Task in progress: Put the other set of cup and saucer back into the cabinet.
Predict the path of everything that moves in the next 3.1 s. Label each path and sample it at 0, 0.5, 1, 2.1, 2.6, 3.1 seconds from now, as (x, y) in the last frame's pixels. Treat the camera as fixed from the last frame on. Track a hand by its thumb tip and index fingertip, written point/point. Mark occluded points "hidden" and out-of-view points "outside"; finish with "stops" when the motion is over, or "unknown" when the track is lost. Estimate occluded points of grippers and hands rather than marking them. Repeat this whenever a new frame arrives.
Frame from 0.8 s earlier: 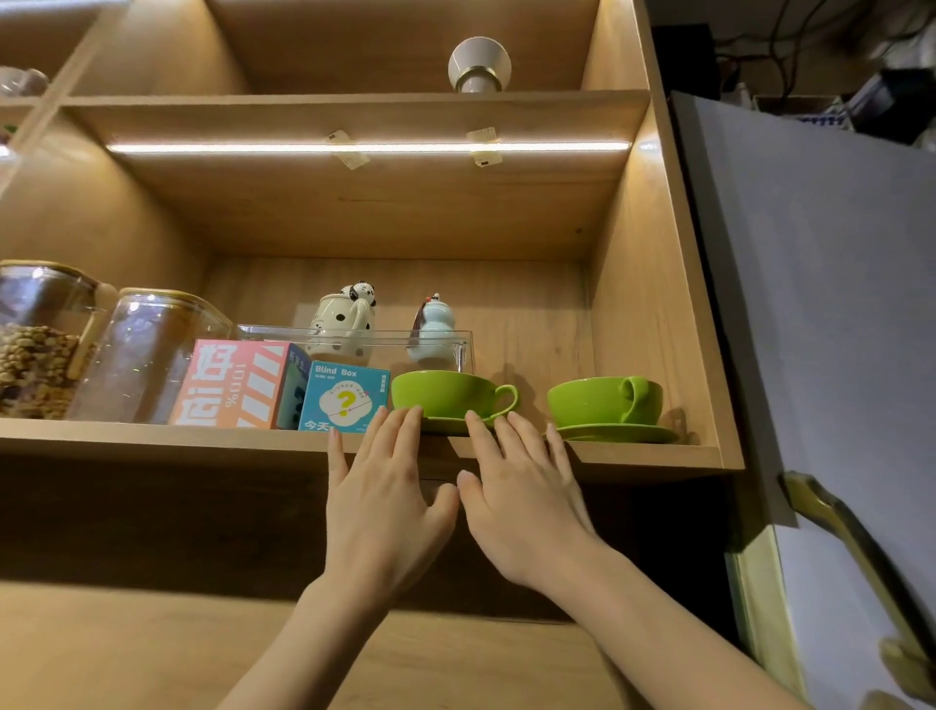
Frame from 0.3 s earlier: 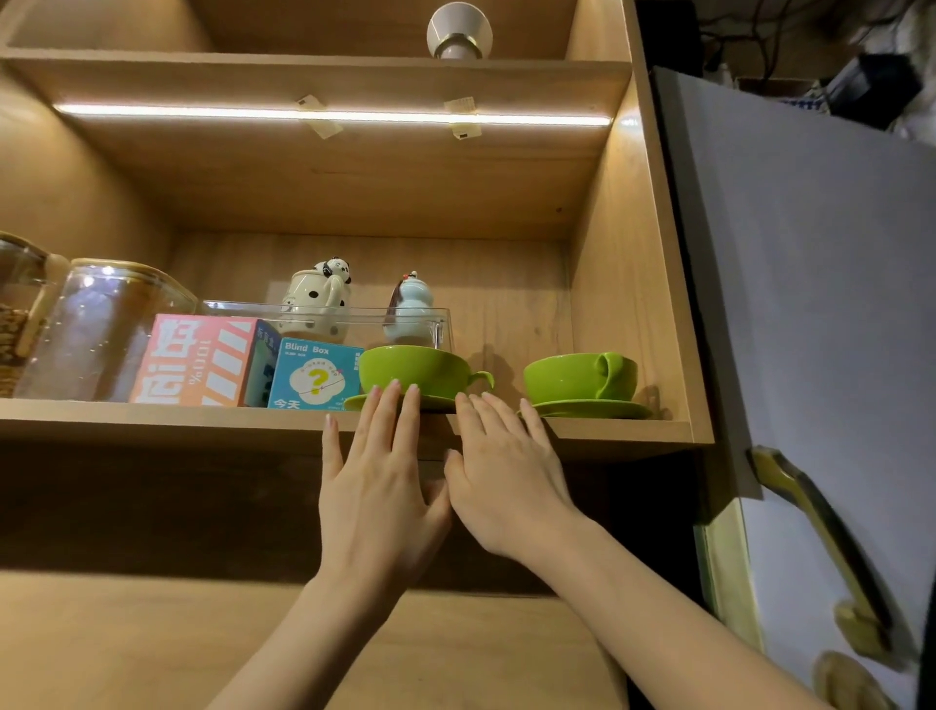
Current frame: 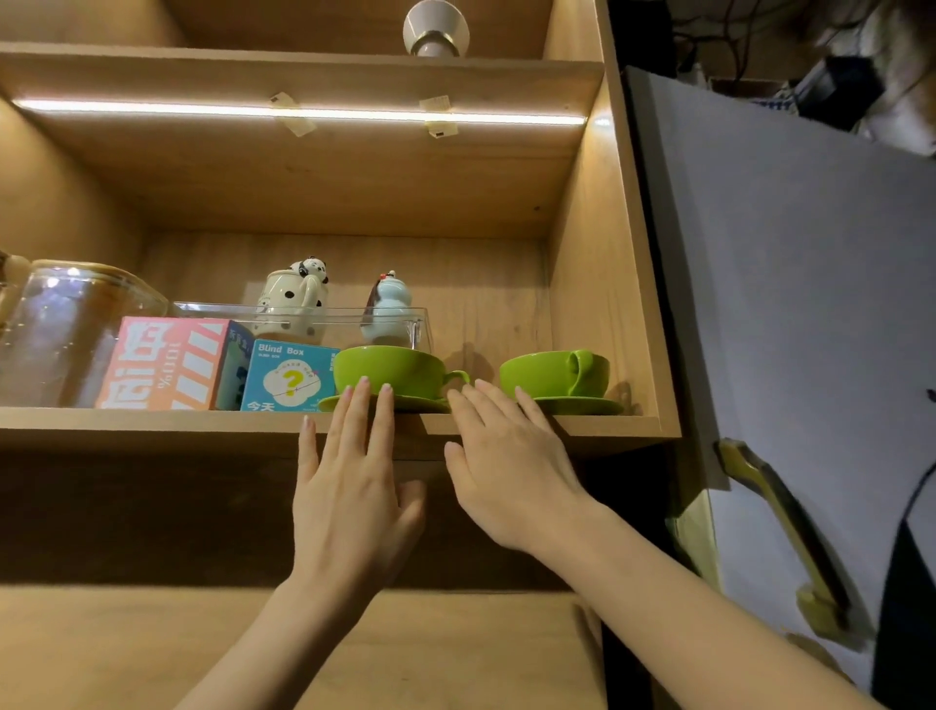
left hand: (407, 481)/(381, 396) (515, 386)/(504, 373) (525, 380)/(533, 392) (537, 423)/(529, 374) (535, 432)/(530, 375) (537, 462)/(519, 375)
right hand: (443, 433)/(444, 372) (507, 445)/(499, 380) (575, 434)/(551, 368) (587, 446)/(575, 375) (589, 442)/(578, 373) (582, 462)/(594, 380)

